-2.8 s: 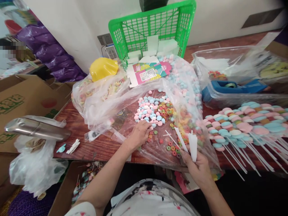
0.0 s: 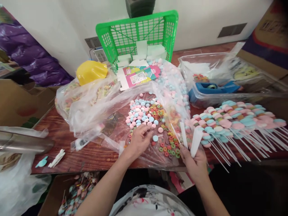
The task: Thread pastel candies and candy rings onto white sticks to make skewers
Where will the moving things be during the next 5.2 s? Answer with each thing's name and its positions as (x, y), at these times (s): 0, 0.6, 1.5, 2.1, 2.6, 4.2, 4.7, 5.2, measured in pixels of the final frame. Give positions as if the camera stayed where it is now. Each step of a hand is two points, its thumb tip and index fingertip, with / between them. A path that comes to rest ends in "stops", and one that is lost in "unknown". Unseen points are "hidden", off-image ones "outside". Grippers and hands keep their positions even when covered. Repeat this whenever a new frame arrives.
bundle of white sticks: hidden (193, 147) (195, 159) (175, 157) (176, 155) (190, 152) (196, 146) (192, 159)
white skewer stick: hidden (174, 138) (173, 144) (162, 148) (163, 146) (177, 139) (180, 141) (172, 145)
blue and pink pastel candy: (155, 139) (155, 139) (152, 136) (150, 133) (150, 132) hidden (179, 142) (175, 150)
left hand: (153, 131)/(156, 131) (162, 131)/(162, 135) (154, 137)/(155, 132) (152, 136)/(145, 125) (153, 137)/(146, 127) (169, 160)/(184, 149) (163, 149)/(166, 146) (157, 137)/(155, 132)

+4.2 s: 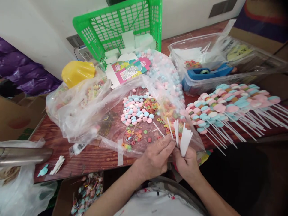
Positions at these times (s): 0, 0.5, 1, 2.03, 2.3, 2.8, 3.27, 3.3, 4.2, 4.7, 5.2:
bundle of white sticks: (185, 142) (191, 135) (187, 148) (173, 150) (173, 151) (175, 149) (204, 137) (204, 138) (188, 146) (179, 146) (175, 151)
white skewer stick: (171, 131) (175, 132) (167, 138) (161, 142) (161, 143) (164, 143) (183, 129) (181, 129) (170, 134) (166, 136) (161, 142)
blue and pink pastel candy: hidden (175, 133) (170, 141) (165, 145) (164, 146) (166, 145) (185, 134) (184, 135) (175, 140) (171, 141) (167, 145)
green candy ring: hidden hidden hidden (148, 135) (150, 135) (168, 132) (183, 130) (182, 130) (173, 136) (167, 137) (163, 142)
pink pastel candy: hidden hidden hidden hidden hidden hidden hidden hidden hidden (146, 120) (146, 131)
left hand: (164, 152)/(177, 141) (159, 142)/(162, 138) (151, 132)/(149, 127) (151, 136)/(148, 133) (148, 136)/(149, 131) (159, 144)/(165, 139) (138, 121)/(139, 118) (137, 120)/(138, 118) (150, 122)/(151, 124) (148, 122)/(150, 118) (149, 136)/(145, 128)
right hand: (172, 146)/(167, 148) (178, 139)/(174, 139) (175, 148)/(170, 145) (174, 152)/(167, 148) (174, 152)/(167, 150) (172, 151)/(167, 148) (185, 141)/(181, 133) (185, 141)/(181, 133) (181, 147)/(176, 142) (178, 147)/(172, 145) (177, 152)/(170, 150)

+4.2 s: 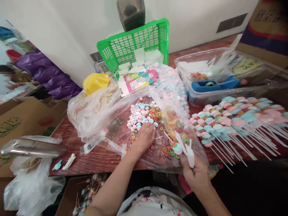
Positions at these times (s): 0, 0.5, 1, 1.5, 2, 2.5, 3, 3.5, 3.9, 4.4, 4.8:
bundle of white sticks: (190, 157) (181, 156) (176, 160) (176, 160) (174, 161) (196, 148) (195, 149) (190, 149) (191, 150) stops
white skewer stick: (173, 143) (169, 145) (164, 150) (163, 149) (163, 151) (178, 139) stops
blue and pink pastel candy: (178, 149) (173, 150) (169, 154) (168, 153) (166, 154) (181, 144) stops
green candy ring: (175, 145) (170, 146) (165, 151) (164, 150) (163, 150) (179, 140) stops
pink pastel candy: hidden (150, 127) (149, 137) (149, 136) (155, 140) (176, 135) (176, 137) stops
blue pastel candy: hidden hidden hidden hidden hidden hidden hidden hidden hidden (157, 137) (163, 140)
left hand: (154, 130)/(155, 132) (152, 129)/(154, 125) (151, 142)/(148, 134) (150, 140)/(147, 134) (152, 146)/(159, 142) (155, 135)/(157, 126) (159, 134)/(163, 137) (149, 128)/(151, 128) (151, 125)/(151, 128) (153, 136)/(153, 140) (159, 130)/(160, 133)
right hand: (183, 157)/(178, 151) (180, 157)/(174, 154) (179, 162)/(171, 159) (177, 162)/(170, 158) (173, 162)/(167, 159) (182, 150)/(178, 145) (184, 151)/(181, 141) (181, 151)/(177, 148) (182, 151)/(178, 146) stops

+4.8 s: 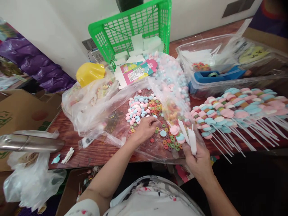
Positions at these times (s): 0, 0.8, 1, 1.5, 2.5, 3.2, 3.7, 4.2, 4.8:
bundle of white sticks: (192, 142) (185, 144) (184, 146) (181, 147) (186, 148) (195, 145) (193, 147) (184, 149) (181, 147)
white skewer stick: (177, 134) (173, 136) (172, 136) (170, 138) (173, 141) (179, 136) (178, 136) (172, 138) (171, 138)
blue and pink pastel candy: (181, 139) (177, 140) (176, 141) (174, 142) (176, 144) (182, 139) (181, 140) (175, 142) (174, 142)
green candy ring: (178, 134) (174, 136) (173, 137) hidden hidden (180, 136) (179, 137) (173, 139) (172, 139)
pink pastel candy: (175, 130) (170, 132) (169, 132) (167, 133) (171, 140) (177, 133) (176, 133) (170, 136) (169, 136)
reddish candy ring: hidden (161, 121) (159, 124) (163, 128) (166, 138) (175, 129) (174, 129) (167, 132) (166, 132)
blue and white pastel candy: hidden hidden hidden hidden hidden hidden (148, 118) (149, 118) (152, 126)
left hand: (158, 123)/(159, 126) (161, 124)/(160, 121) (160, 125)/(157, 122) (160, 129)/(159, 121) (167, 141)/(171, 137) (152, 116)/(155, 115) (148, 118)/(148, 122) (148, 119)/(149, 122) (153, 128)/(156, 127)
right hand: (183, 144)/(179, 139) (183, 146)/(178, 143) (182, 147)/(176, 144) (181, 149)/(177, 148) (180, 149)/(174, 146) (184, 145)/(181, 139) (184, 146)/(181, 143) (182, 148)/(177, 145) (182, 148)/(176, 144)

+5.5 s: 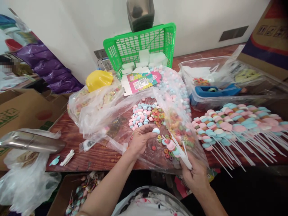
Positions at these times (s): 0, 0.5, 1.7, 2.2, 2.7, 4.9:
bundle of white sticks: (185, 159) (186, 160) (184, 159) (183, 158) (177, 153) (201, 170)
white skewer stick: (173, 148) (173, 150) (171, 148) (170, 150) (162, 145) hidden
blue and pink pastel candy: (176, 153) (177, 154) (175, 153) (174, 154) (165, 149) hidden
green candy ring: (174, 149) (174, 151) (172, 149) (170, 150) (163, 146) hidden
pink pastel candy: (171, 145) (170, 146) (169, 145) (167, 146) (160, 141) hidden
reddish candy ring: (168, 142) (167, 143) (166, 142) (162, 140) (158, 138) hidden
blue and white pastel candy: (156, 131) (158, 132) (159, 132) (161, 137) (155, 133) hidden
left hand: (158, 134)/(155, 127) (161, 136)/(158, 128) (160, 136)/(157, 129) (157, 143)/(165, 141) (147, 143)/(140, 126) (160, 141)/(163, 143)
right hand: (183, 159)/(178, 155) (183, 160)/(178, 158) (181, 159)/(176, 159) (179, 161)/(173, 158) (168, 155)/(165, 155) (178, 153)/(176, 151)

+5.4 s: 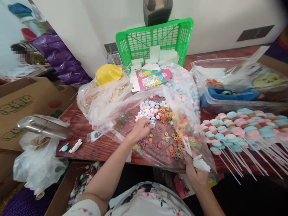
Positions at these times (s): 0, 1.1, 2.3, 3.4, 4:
bundle of white sticks: (200, 164) (193, 155) (189, 158) hidden (195, 156)
pink and blue pastel candy: hidden (161, 128) (166, 134) hidden (182, 146)
left hand: (154, 125)/(154, 130) (165, 130)/(164, 127) (168, 138)/(168, 134) (165, 126)/(168, 128) (158, 131)/(166, 131)

